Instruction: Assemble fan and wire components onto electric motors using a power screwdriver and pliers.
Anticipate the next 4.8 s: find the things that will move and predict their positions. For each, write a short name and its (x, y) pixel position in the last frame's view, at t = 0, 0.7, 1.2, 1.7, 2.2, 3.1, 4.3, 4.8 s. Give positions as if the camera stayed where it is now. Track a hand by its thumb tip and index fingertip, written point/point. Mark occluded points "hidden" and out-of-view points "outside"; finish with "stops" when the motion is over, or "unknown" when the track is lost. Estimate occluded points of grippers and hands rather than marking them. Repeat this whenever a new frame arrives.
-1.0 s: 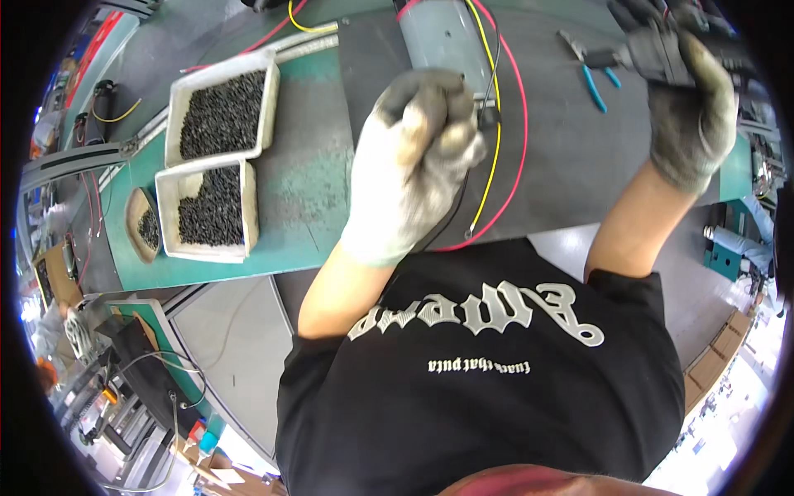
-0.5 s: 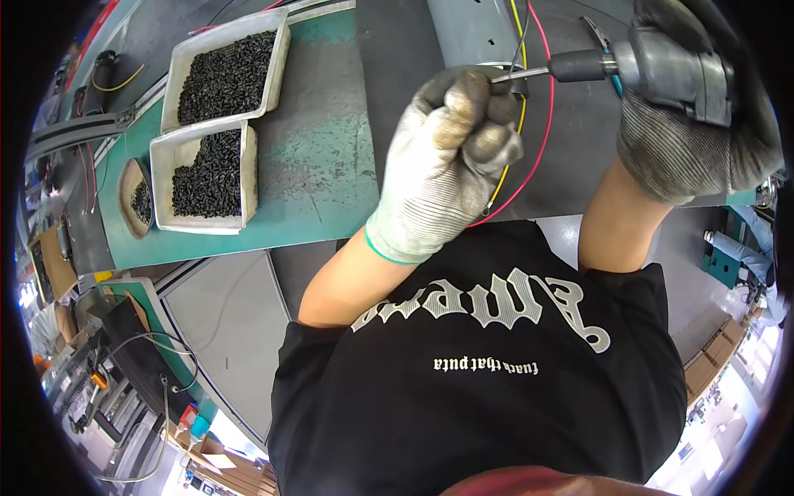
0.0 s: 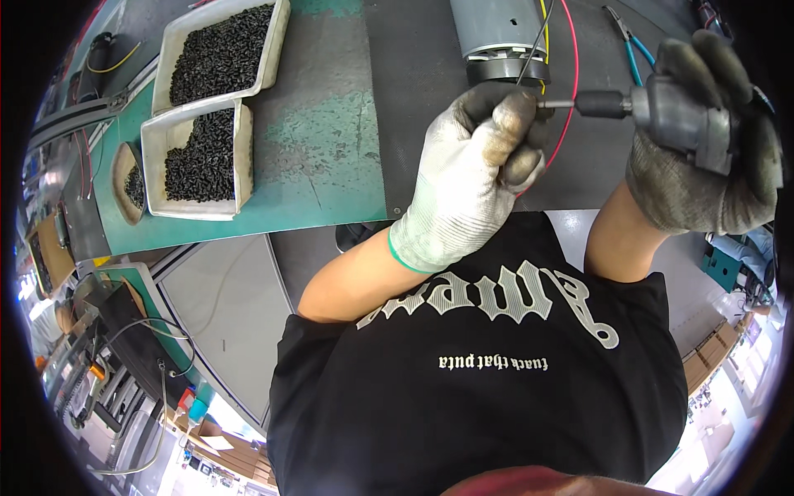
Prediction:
gray and black power screwdriver: (689, 120) (644, 85) (630, 84) (624, 82) (622, 61) (686, 129) (733, 173) (723, 137)
small black screw: (538, 105) (531, 96) (520, 88) (521, 90) hidden hidden hidden hidden
small black screw: hidden hidden hidden hidden hidden hidden (536, 130) (539, 106)
left hand: (513, 99)/(529, 114) (520, 104)/(514, 104) (500, 109)/(516, 103) (508, 96)/(520, 100) (515, 98)/(520, 97) (177, 144)/(168, 140) (502, 117)/(543, 85) (519, 106)/(555, 93)

